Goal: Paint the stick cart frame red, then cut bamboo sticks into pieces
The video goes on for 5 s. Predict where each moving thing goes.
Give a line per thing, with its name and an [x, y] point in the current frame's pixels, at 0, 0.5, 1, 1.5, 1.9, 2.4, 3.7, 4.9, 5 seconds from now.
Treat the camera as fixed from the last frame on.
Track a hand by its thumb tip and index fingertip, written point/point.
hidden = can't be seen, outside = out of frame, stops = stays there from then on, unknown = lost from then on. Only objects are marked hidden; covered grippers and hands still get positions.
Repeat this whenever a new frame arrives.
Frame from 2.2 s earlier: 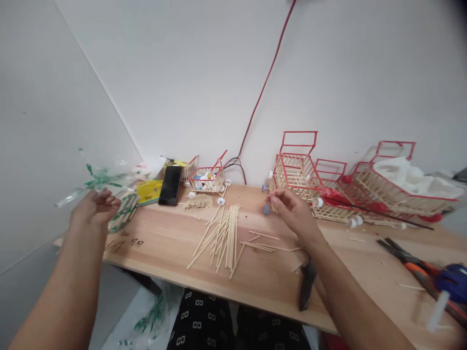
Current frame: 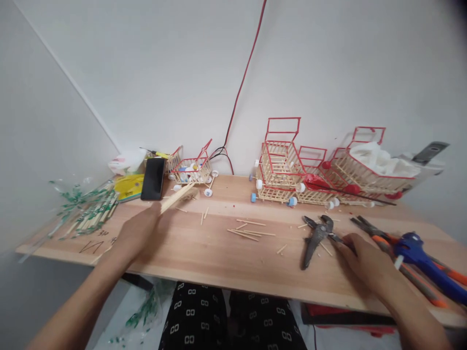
bundle of long bamboo sticks: [152, 214] [169, 235] [162, 210] [184, 204] [218, 221] [170, 214] [173, 222] stops
gray metal cutting pliers: [322, 230] [321, 232] [321, 230] [321, 231] [320, 231] [319, 232] [319, 230] [311, 223] [311, 222]
left hand: [159, 218]/[160, 218] [166, 240]/[173, 237] [174, 205]/[175, 205] [185, 204]/[192, 203] [216, 221]/[221, 219] [176, 216]/[176, 217] [174, 193]/[171, 197] [221, 206]/[224, 209] [223, 208]/[225, 211]
right hand: [336, 241]/[341, 246] [335, 240]/[341, 246] [335, 241]/[340, 245] [334, 241]/[340, 247] [334, 241]/[340, 248] [335, 241]/[338, 247] [333, 238]/[337, 244] [325, 229]/[326, 233] [325, 229]/[326, 233]

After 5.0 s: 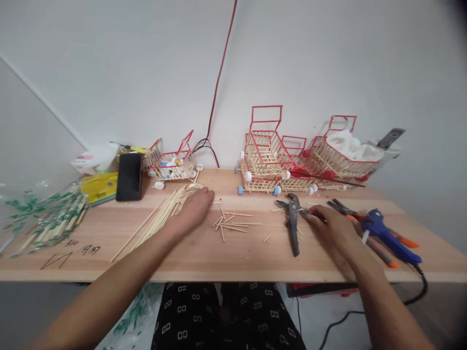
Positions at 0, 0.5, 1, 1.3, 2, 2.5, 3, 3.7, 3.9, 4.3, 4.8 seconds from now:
medium-length bamboo stick piece: [239, 214] [239, 214] [239, 214] [239, 214] [236, 208] [233, 205] [230, 201] [238, 208] stops
left hand: [209, 203]/[212, 205] [219, 203]/[222, 204] [220, 210]/[224, 212] [219, 212]/[223, 213] [221, 207]/[225, 209] [228, 208]/[227, 211] [225, 201]/[227, 197] [222, 204]/[225, 207] [222, 205]/[225, 209] [222, 206]/[225, 210] [222, 203]/[222, 209]
right hand: [306, 214]/[307, 218] [303, 210]/[303, 213] [272, 206]/[268, 206] [243, 212]/[242, 213] [244, 208]/[245, 211] [239, 205]/[235, 207] [232, 204]/[232, 206] [276, 172]/[276, 172] [275, 171]/[275, 172] [276, 172]/[276, 172] [253, 192]/[253, 191]

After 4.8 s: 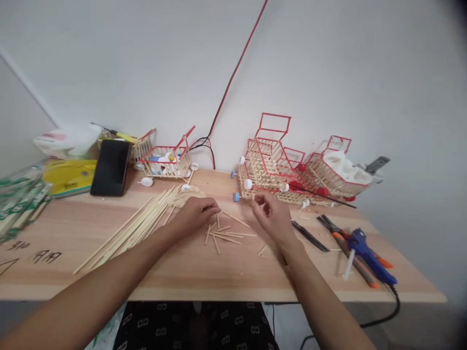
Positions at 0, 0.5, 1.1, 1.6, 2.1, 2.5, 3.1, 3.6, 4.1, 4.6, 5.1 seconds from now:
short bamboo stick piece: hidden hidden hidden hidden [210, 227] [218, 206] [220, 200] [223, 202] [223, 207] stops
left hand: [219, 209]/[217, 215] [208, 203]/[215, 204] [213, 203]/[214, 205] [211, 204]/[214, 206] [210, 226]/[216, 232] [215, 208]/[213, 209] [221, 204]/[216, 209] [224, 210]/[222, 212] [223, 214]/[223, 217] [227, 211]/[222, 219] [225, 211]/[227, 223]
right hand: [254, 202]/[253, 201] [232, 226]/[229, 227] [240, 222]/[237, 222] [218, 245]/[223, 244] [231, 238]/[232, 242] [228, 208]/[226, 207] [218, 203]/[223, 206] [223, 199]/[226, 207] [224, 202]/[225, 209] [224, 202]/[226, 209] [227, 200]/[229, 208]

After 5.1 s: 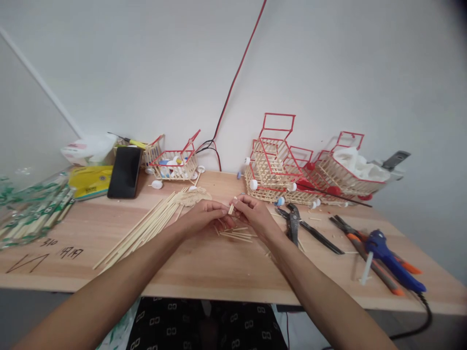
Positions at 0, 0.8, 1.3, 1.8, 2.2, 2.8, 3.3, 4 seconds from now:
short bamboo stick piece: [231, 208] [227, 205] [216, 195] [212, 195] [214, 197] [225, 206] [227, 208] [231, 218]
short bamboo stick piece: hidden hidden hidden hidden hidden [229, 208] [230, 208] [232, 218]
left hand: [230, 211]/[233, 223] [231, 211]/[231, 220] [222, 201]/[221, 207] [218, 200]/[215, 203] [221, 201]/[216, 205] [231, 212]/[225, 213] [233, 216]/[228, 217] [237, 216]/[232, 224]
right hand: [232, 200]/[235, 208] [228, 206]/[228, 210] [227, 208]/[229, 214] [229, 221]/[225, 221] [231, 218]/[226, 216] [227, 208]/[231, 210] [227, 210]/[230, 210] [229, 208]/[228, 212]

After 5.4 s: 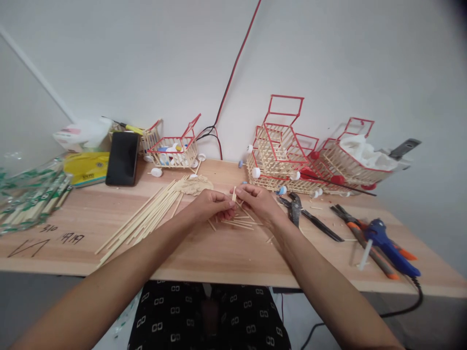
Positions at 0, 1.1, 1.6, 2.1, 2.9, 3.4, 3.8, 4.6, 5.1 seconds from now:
short bamboo stick piece: [233, 195] [232, 197] [234, 197] [234, 197] [221, 185] [214, 180] [210, 177] [211, 180] [222, 190]
short bamboo stick piece: [235, 195] [234, 197] [235, 198] [236, 198] [223, 185] [216, 180] [212, 177] [213, 180] [224, 190]
short bamboo stick piece: hidden hidden hidden hidden [215, 214] [215, 214] [215, 214] [226, 195] [227, 193]
left hand: [239, 204]/[236, 213] [236, 203]/[235, 206] [236, 205]/[235, 207] [235, 204]/[238, 206] [227, 192]/[224, 190] [220, 186]/[217, 184] [216, 183]/[213, 182] [219, 187]/[215, 186] [231, 196]/[224, 195]
right hand: [236, 189]/[232, 195] [230, 195]/[228, 198] [234, 190]/[231, 195] [235, 189]/[234, 196] [234, 208]/[235, 209] [243, 209]/[241, 211] [234, 212]/[234, 211] [226, 198]/[224, 195] [227, 192]/[230, 195]

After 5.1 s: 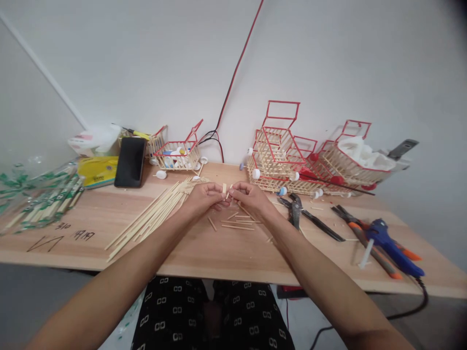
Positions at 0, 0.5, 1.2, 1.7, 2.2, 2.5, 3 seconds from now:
short bamboo stick piece: [223, 190] [226, 195] [225, 198] [211, 185] [213, 187] [213, 187] [216, 186]
short bamboo stick piece: [225, 190] [227, 195] [226, 198] [213, 185] [214, 187] [214, 187] [218, 186]
short bamboo stick piece: [228, 193] [229, 196] [228, 200] [214, 214] stops
left hand: [231, 196]/[225, 195] [234, 201]/[225, 197] [232, 205]/[225, 200] [220, 191]/[214, 189] [220, 193]/[214, 191] [222, 194]/[215, 191] [224, 194]/[220, 190]
right hand: [228, 192]/[231, 195] [228, 197]/[231, 199] [228, 196]/[233, 200] [240, 210]/[239, 211] [252, 217]/[249, 221] [251, 218]/[249, 221] [249, 191]/[243, 185]

